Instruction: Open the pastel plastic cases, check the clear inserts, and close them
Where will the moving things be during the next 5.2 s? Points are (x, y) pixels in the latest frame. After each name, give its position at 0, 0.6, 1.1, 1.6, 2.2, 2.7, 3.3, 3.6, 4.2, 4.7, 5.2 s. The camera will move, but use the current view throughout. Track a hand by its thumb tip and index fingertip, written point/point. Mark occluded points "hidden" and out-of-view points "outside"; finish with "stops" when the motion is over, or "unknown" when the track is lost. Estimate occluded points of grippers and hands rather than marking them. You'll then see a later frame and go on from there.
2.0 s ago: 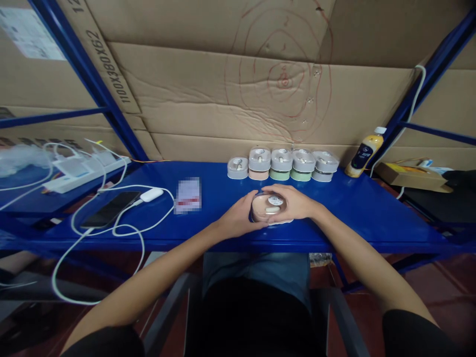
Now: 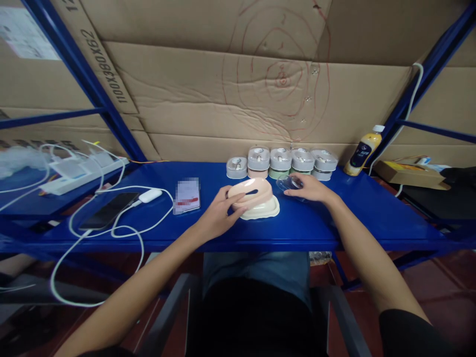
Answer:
peach plastic case: (250, 192) (263, 202) (267, 204) (267, 205) (264, 204) (230, 146) (237, 156) (237, 157) (220, 156) stops
gray plastic case: (237, 168) (237, 168) (237, 168) (237, 168) (237, 168) (237, 168) (237, 168) (237, 168) (224, 173) (216, 173) (216, 173)
gray plastic case: (259, 159) (259, 159) (259, 159) (259, 159) (259, 159) (259, 159) (259, 159) (259, 159) (240, 158) stops
peach plastic case: (257, 174) (257, 174) (257, 174) (257, 174) (257, 174) (257, 174) (257, 174) (257, 174) (240, 174) stops
gray plastic case: (280, 159) (280, 159) (280, 159) (280, 159) (280, 159) (280, 159) (280, 159) (280, 159) (263, 158) stops
green plastic case: (278, 175) (278, 175) (278, 175) (278, 175) (278, 175) (278, 175) (278, 175) (278, 175) (262, 175) stops
gray plastic case: (303, 160) (303, 160) (303, 160) (303, 160) (303, 160) (303, 160) (303, 160) (303, 160) (285, 158) stops
green plastic case: (300, 174) (300, 174) (300, 174) (300, 174) (300, 174) (300, 174) (300, 174) (300, 174) (283, 175) stops
gray plastic case: (325, 161) (325, 161) (325, 161) (325, 161) (325, 161) (325, 161) (325, 161) (326, 161) (306, 160) (306, 159) (302, 146)
gray plastic case: (322, 176) (322, 176) (322, 176) (322, 176) (322, 176) (322, 176) (322, 176) (321, 176) (304, 175) (302, 169) (302, 169)
clear plastic lid: (290, 183) (288, 181) (269, 200) (269, 201) (264, 199) (231, 141) hidden hidden hidden hidden hidden
left hand: (244, 207)/(247, 195) (255, 217)/(258, 203) (265, 220)/(256, 181) (267, 223)/(258, 184) (257, 221)/(253, 188) (238, 154)/(217, 147) (238, 154)/(224, 152) (230, 154)/(224, 155) (216, 156)/(208, 156) (237, 154)/(226, 143) (266, 185)/(260, 167)
right hand: (283, 193)/(286, 178) (281, 193)/(282, 173) (267, 220)/(256, 192) (265, 218)/(255, 192) (287, 173)/(274, 178) (306, 159)/(295, 168) (348, 151)/(337, 157) (340, 149)/(324, 158) (319, 155)/(312, 157) (298, 167)/(315, 153) (309, 156)/(317, 141)

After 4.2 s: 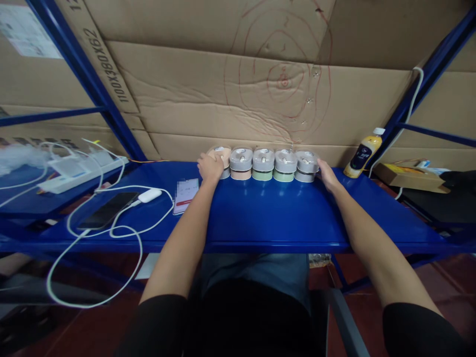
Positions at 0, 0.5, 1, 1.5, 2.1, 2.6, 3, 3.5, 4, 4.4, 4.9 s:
gray plastic case: (307, 162) (307, 161) (305, 148) (269, 195) (267, 199) (267, 195) (259, 182) (240, 184) (267, 197) (270, 198) (271, 198)
clear plastic lid: hidden hidden (308, 144) (270, 191) (279, 184) (297, 186) (296, 190) (296, 191) (296, 191) (292, 181) (272, 194)
left hand: (217, 156)/(209, 157) (237, 155)/(226, 143) (267, 186)/(260, 168) (263, 207)/(263, 180) (263, 213)/(266, 180) (266, 204)/(268, 197) (258, 191)/(256, 190) (241, 194)/(232, 192) (266, 212)/(265, 194) (269, 214)/(267, 182) (274, 215)/(269, 181)
right hand: (320, 157)/(312, 158) (298, 168)/(315, 154) (310, 158)/(317, 143) (284, 210)/(271, 180) (277, 199)/(274, 175) (293, 201)/(290, 181) (296, 206)/(291, 182) (297, 208)/(291, 184) (296, 206)/(291, 185) (288, 198)/(285, 175) (269, 212)/(262, 185)

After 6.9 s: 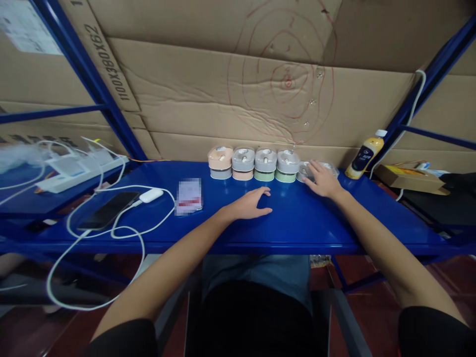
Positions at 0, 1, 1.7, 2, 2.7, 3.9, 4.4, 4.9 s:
gray plastic case: (303, 173) (277, 203) (258, 184) (261, 184) (278, 203) (308, 175) hidden hidden
clear plastic lid: hidden (278, 199) (306, 190) (306, 189) (279, 200) (308, 171) hidden hidden
left hand: (272, 211)/(273, 194) (272, 222)/(275, 183) (258, 191)/(254, 190) (260, 193)/(257, 188) (273, 224)/(272, 179) (291, 235)/(279, 233) unknown
right hand: (304, 178)/(307, 166) (280, 213)/(276, 186) (304, 198)/(308, 186) (303, 198)/(307, 185) (280, 216)/(278, 192) (303, 178)/(314, 172) (283, 165)/(295, 155) (289, 159)/(302, 153)

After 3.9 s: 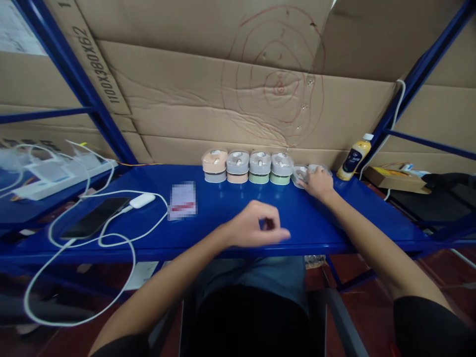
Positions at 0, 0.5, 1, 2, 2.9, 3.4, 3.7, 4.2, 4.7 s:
gray plastic case: (282, 164) (280, 163) (286, 160) (262, 200) (248, 188) (268, 199) stops
clear plastic lid: hidden hidden (287, 157) (263, 197) (291, 186) (293, 179) (284, 183) (267, 198) (266, 196)
right hand: (297, 180)/(308, 175) (277, 168)/(288, 158) (283, 162)/(295, 156) (267, 219)/(258, 187) (288, 196)/(286, 181) (286, 190)/(287, 173) (279, 198)/(277, 175) (268, 216)/(259, 189) (271, 219)/(262, 186)

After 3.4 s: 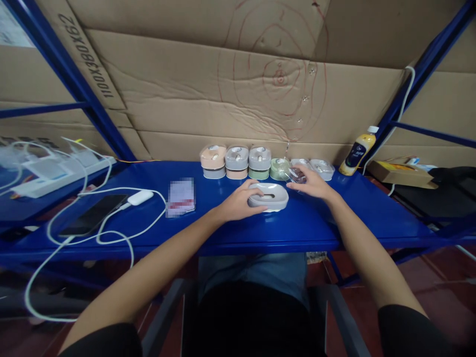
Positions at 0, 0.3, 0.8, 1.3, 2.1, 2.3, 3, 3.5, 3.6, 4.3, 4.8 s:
gray plastic case: (267, 195) (265, 196) (266, 197) (266, 195) (321, 158) stops
gray plastic case: (300, 165) (300, 165) (300, 165) (300, 165) (300, 165) (300, 165) (303, 184) (262, 198) (263, 201) (249, 180) (265, 195)
clear plastic lid: (301, 165) (301, 165) (301, 165) (301, 165) (301, 165) (301, 165) (302, 178) (263, 194) (273, 186) (290, 186) (296, 176)
clear plastic lid: (293, 175) (284, 178) (267, 194) (266, 192) hidden hidden hidden hidden hidden hidden hidden
left hand: (265, 208)/(264, 196) (264, 210)/(262, 187) (267, 215)/(255, 173) (262, 212)/(260, 183) (257, 192)/(252, 174) (257, 193)/(251, 176) (257, 194)/(252, 177) (263, 215)/(261, 178) (263, 214)/(262, 178) (249, 185)/(245, 189) (263, 203)/(262, 193)
right hand: (286, 185)/(288, 168) (279, 194)/(277, 171) (267, 212)/(258, 185) (271, 215)/(261, 182) (313, 160)/(331, 154) (309, 158)/(328, 148) (291, 182)/(308, 173) (269, 212)/(257, 184) (277, 201)/(268, 177) (295, 202)/(289, 180) (290, 189)/(290, 170)

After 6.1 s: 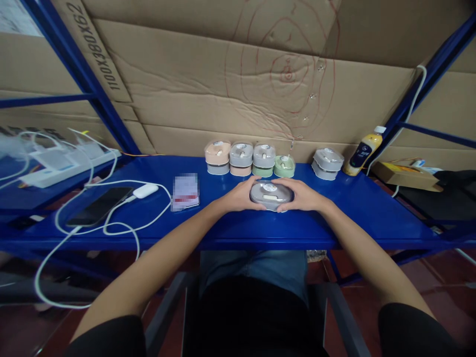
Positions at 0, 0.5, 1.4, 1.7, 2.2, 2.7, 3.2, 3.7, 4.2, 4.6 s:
green plastic case: (284, 166) (284, 166) (284, 166) (284, 166) (284, 173) (268, 197) (269, 197) (250, 179) (272, 198) (272, 199)
gray plastic case: (271, 195) (274, 197) (307, 176) (303, 168) stops
clear plastic lid: (271, 191) (274, 193) (307, 172) (303, 164) stops
clear plastic lid: hidden hidden hidden hidden (285, 169) (268, 191) (294, 172) (293, 184) (296, 172) (274, 190)
left hand: (266, 211)/(264, 178) (267, 209)/(267, 180) (263, 201)/(263, 190) (263, 202)/(263, 191) (263, 201)/(263, 192) (266, 213)/(265, 175) (267, 210)/(270, 196) (253, 184)/(248, 185) (269, 212)/(271, 188) (268, 217)/(265, 173)
right hand: (277, 214)/(268, 183) (280, 217)/(274, 186) (312, 186)/(316, 178) (307, 175)/(309, 173) (284, 176)/(287, 169) (267, 204)/(265, 175) (293, 180)/(292, 171) (292, 194)/(294, 176) (291, 182)/(295, 166) (274, 207)/(270, 178)

